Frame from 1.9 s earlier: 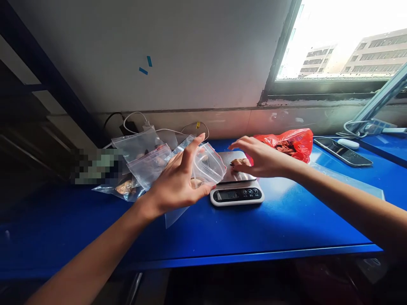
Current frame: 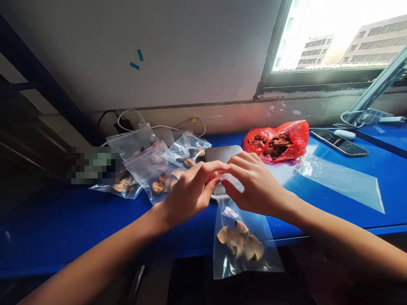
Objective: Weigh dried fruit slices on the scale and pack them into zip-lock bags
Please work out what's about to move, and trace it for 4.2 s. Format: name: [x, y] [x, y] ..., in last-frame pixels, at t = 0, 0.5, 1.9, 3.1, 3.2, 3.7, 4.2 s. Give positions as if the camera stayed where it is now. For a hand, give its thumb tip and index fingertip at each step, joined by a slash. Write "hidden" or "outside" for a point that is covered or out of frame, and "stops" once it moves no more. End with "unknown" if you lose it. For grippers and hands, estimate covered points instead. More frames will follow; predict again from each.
clear zip-lock bag: [242, 233] [246, 243] [175, 148] stops
left hand: [215, 179]/[224, 168] [217, 187]/[216, 192] [140, 124]/[145, 125] [189, 159]/[190, 150] [189, 159]/[190, 150] [189, 162]/[191, 154] [190, 164]/[191, 154]
right hand: [228, 179]/[224, 176] [227, 187]/[226, 190] [259, 143]/[257, 146] unknown

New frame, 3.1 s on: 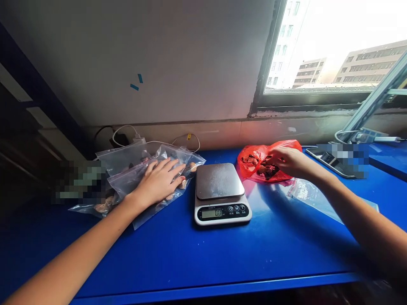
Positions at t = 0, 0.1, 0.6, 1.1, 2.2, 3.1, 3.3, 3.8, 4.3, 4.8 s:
left hand: [182, 176]/[185, 166] [182, 176]/[185, 166] [181, 180]/[185, 171] [182, 182]/[185, 171] [182, 184]/[186, 173] stops

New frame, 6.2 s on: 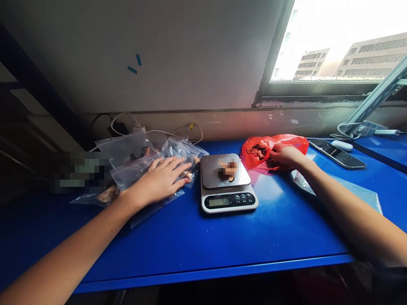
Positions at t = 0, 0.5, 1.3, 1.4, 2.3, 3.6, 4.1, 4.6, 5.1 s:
dried fruit slice: hidden [276, 156] [287, 144] [290, 138] [245, 156] [236, 167] stops
left hand: [186, 178]/[190, 164] [186, 176]/[190, 164] [186, 177]/[189, 165] [186, 177]/[190, 164] [186, 177]/[190, 164] [186, 177]/[190, 164] [197, 157]/[198, 155] [221, 162]/[223, 164] [192, 157]/[192, 158]
right hand: [269, 151]/[272, 155] [276, 151]/[275, 154] [287, 146]/[288, 145] [289, 143]/[292, 141] [243, 160]/[239, 155] unknown

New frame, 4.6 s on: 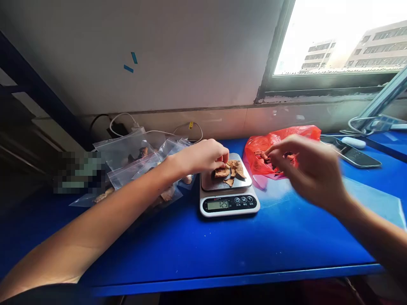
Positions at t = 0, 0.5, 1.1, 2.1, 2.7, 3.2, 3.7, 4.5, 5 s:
clear zip-lock bag: [362, 199] [362, 199] [362, 199] [362, 199] [362, 199] [361, 220] [362, 225] [372, 227] hidden
small dried fruit piece: [230, 182] [233, 183] [219, 185] [289, 154] hidden hidden hidden hidden hidden
left hand: [221, 163]/[223, 165] [190, 159]/[191, 160] [220, 185]/[217, 181] [197, 182]/[202, 172] [191, 183]/[195, 177] [194, 185]/[197, 177] [194, 186]/[198, 177] [192, 188]/[198, 177] [204, 191]/[213, 186]

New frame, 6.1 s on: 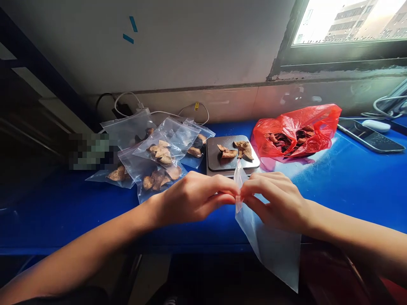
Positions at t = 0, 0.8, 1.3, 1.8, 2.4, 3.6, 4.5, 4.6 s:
clear zip-lock bag: [270, 229] [284, 255] [285, 268] [213, 256] [208, 214] [192, 193] [193, 192] [194, 191]
curled dried fruit slice: [227, 152] [227, 152] [227, 152] [227, 152] [227, 152] [227, 152] [232, 154] [235, 156]
dried fruit slice: [244, 150] [244, 150] [244, 150] [244, 150] [244, 150] [248, 140] hidden hidden
left hand: [234, 201]/[239, 198] [221, 208]/[226, 228] [228, 242]/[231, 232] [207, 195]/[195, 200] [249, 294]/[251, 169] [226, 214]/[222, 145] [224, 207]/[216, 140] [224, 207]/[217, 142]
right hand: [241, 197]/[242, 201] [238, 212]/[239, 221] [243, 217]/[245, 224] [250, 230]/[246, 219] [231, 249]/[239, 244] [251, 146]/[248, 131] [231, 157]/[224, 155] [233, 155]/[226, 154]

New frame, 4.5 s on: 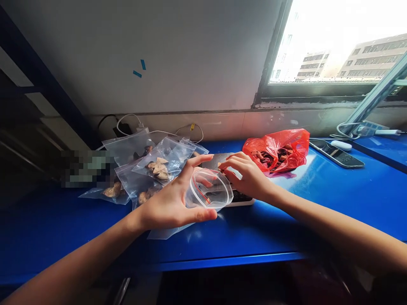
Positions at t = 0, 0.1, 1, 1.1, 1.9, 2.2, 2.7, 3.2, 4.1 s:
clear zip-lock bag: [191, 202] [192, 201] [192, 202] [192, 202] [193, 204] [195, 204] [206, 206] [236, 210] [232, 194]
curled dried fruit slice: [225, 169] [227, 171] [229, 164] [230, 163] [228, 187] [210, 200] [204, 206] [235, 213] [233, 213]
dried fruit slice: hidden hidden hidden hidden hidden hidden [208, 194] [225, 197] [224, 195]
left hand: [217, 216]/[211, 158] [218, 216]/[212, 159] [219, 218]/[215, 163] [219, 218]/[215, 163] [221, 221]/[218, 166] [222, 223]/[219, 166] [225, 212]/[217, 163] [220, 188]/[219, 179] [214, 178]/[209, 180]
right hand: [224, 173]/[218, 171] [226, 170]/[219, 170] [233, 171]/[237, 166] [234, 171]/[239, 165] [238, 195]/[236, 192] [239, 196]/[229, 191] [229, 198]/[239, 203] [243, 170]/[251, 172] [255, 161]/[260, 160]

